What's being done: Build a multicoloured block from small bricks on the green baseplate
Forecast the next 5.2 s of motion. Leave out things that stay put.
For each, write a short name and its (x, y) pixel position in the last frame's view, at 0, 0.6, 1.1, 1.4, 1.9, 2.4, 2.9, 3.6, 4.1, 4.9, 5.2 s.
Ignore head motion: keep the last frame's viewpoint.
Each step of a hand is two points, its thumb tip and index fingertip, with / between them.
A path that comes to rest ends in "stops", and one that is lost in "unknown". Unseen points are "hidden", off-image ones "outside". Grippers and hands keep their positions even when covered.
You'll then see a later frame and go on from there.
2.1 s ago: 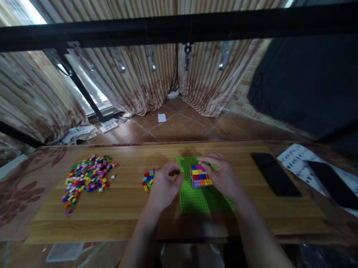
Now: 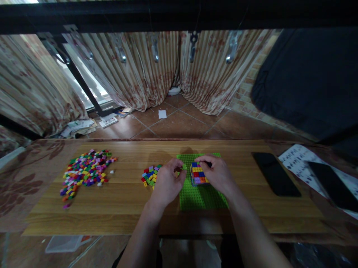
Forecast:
lime green brick: (177, 173) (178, 173) (191, 164) (195, 165) hidden hidden hidden (199, 163) stops
left hand: (184, 171)/(185, 169) (185, 171)/(187, 170) (191, 168)/(192, 165) (197, 168)/(199, 167) (187, 164)/(186, 160) (195, 164)/(195, 160) (196, 164)/(198, 162) (198, 164)/(199, 163) (184, 156)/(185, 157) (150, 201)/(152, 197) (156, 193)/(154, 189)
right hand: (202, 162)/(193, 163) (201, 162)/(194, 160) (208, 158)/(204, 153) (199, 165)/(193, 163) (202, 165)/(198, 167) (203, 165)/(199, 165) (202, 160)/(199, 159) (203, 158)/(198, 159) (209, 155)/(204, 157) (209, 155)/(204, 155) (207, 154)/(201, 154)

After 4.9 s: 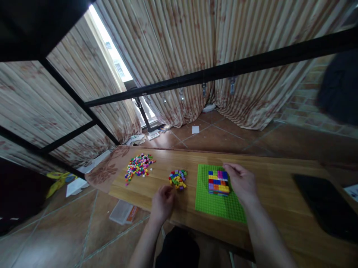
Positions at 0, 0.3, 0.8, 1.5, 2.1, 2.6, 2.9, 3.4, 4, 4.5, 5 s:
left hand: (173, 193)/(175, 191) (178, 190)/(178, 186) (183, 177)/(184, 173) (193, 175)/(195, 174) (210, 177)/(216, 177) (215, 176)/(223, 174) (215, 174)/(221, 177) (205, 173)/(209, 171) (178, 182)/(180, 180) (171, 185)/(173, 182) (174, 187)/(176, 184)
right hand: (225, 165)/(222, 166) (222, 164)/(220, 164) (227, 164)/(225, 165) (229, 163)/(226, 164) (231, 163)/(227, 164) (224, 170)/(219, 171) (223, 170)/(219, 171) (217, 171)/(218, 168) stops

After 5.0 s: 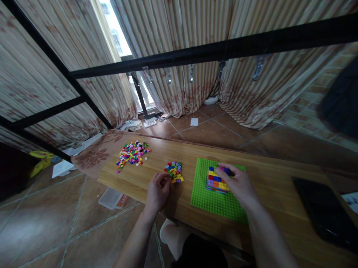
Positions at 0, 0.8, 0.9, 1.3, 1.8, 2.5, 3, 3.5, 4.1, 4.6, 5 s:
lilac brick: hidden hidden hidden hidden (186, 176) hidden hidden hidden hidden (212, 167) (212, 167)
left hand: (169, 180)/(171, 176) (174, 165)/(175, 164) (174, 165)/(175, 166) (171, 163)/(173, 162) (189, 178)/(187, 176) (168, 184)/(166, 184) (172, 182)/(174, 181) (170, 179)/(170, 176) (202, 165)/(208, 165) (210, 166)/(216, 155) (211, 166)/(215, 157)
right hand: (216, 168)/(216, 165) (226, 164)/(224, 163) (225, 164)/(224, 163) (234, 159)/(231, 159) (189, 177)/(187, 173) (187, 178)/(182, 180) (184, 181)/(180, 178) (186, 174)/(182, 172) (239, 159)/(239, 157) (240, 159)/(238, 157) (237, 159)/(235, 156)

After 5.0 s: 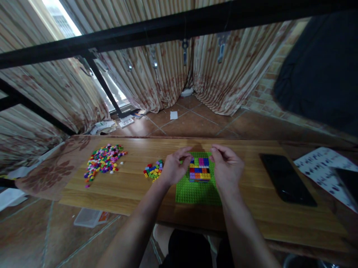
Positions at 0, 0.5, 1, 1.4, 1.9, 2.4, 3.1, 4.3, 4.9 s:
left hand: (191, 159)/(194, 150) (194, 158)/(193, 152) (195, 157)/(194, 155) (180, 159)/(180, 157) (155, 186)/(157, 181) (159, 180)/(161, 179) (188, 163)/(194, 161) (192, 161)/(191, 161) (195, 160)/(192, 160)
right hand: (213, 148)/(212, 146) (211, 149)/(209, 146) (206, 152)/(205, 151) (205, 153)/(204, 152) (204, 153)/(204, 152) (202, 153)/(203, 151) (202, 152)/(202, 151) (202, 151)/(201, 150) (193, 158)/(192, 154)

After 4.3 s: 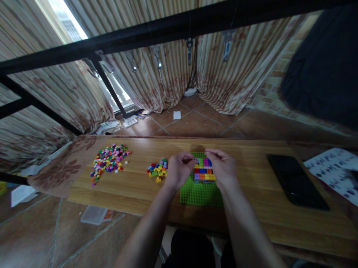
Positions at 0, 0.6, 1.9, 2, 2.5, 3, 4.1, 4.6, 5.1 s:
left hand: (196, 161)/(196, 161) (199, 160)/(196, 160) (158, 168)/(162, 164) (158, 167)/(161, 163) (156, 170)/(160, 166) (145, 173)/(150, 167) (155, 169)/(157, 166) (155, 166)/(156, 166) (151, 165)/(154, 167)
right hand: (206, 151)/(205, 150) (197, 158)/(196, 154) (207, 150)/(205, 152) (206, 150)/(205, 152) (210, 148)/(208, 151) stops

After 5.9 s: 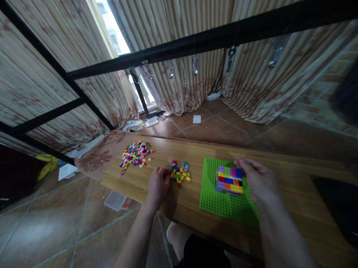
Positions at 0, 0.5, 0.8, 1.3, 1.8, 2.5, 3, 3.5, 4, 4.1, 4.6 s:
left hand: (168, 175)/(171, 173) (168, 174)/(170, 172) (181, 176)/(184, 174) (213, 171)/(217, 170) (218, 170)/(219, 165) (219, 169)/(221, 169) (220, 170)/(222, 170) (177, 170)/(175, 169) (172, 166)/(175, 161) (172, 168)/(177, 163) (174, 166)/(179, 162)
right hand: (238, 159)/(237, 159) (238, 159)/(237, 159) (238, 159)/(237, 159) (238, 158)/(236, 159) (235, 159)/(231, 159) (224, 164)/(220, 164) (223, 168)/(219, 165) (241, 158)/(238, 160) (235, 159)/(232, 161) stops

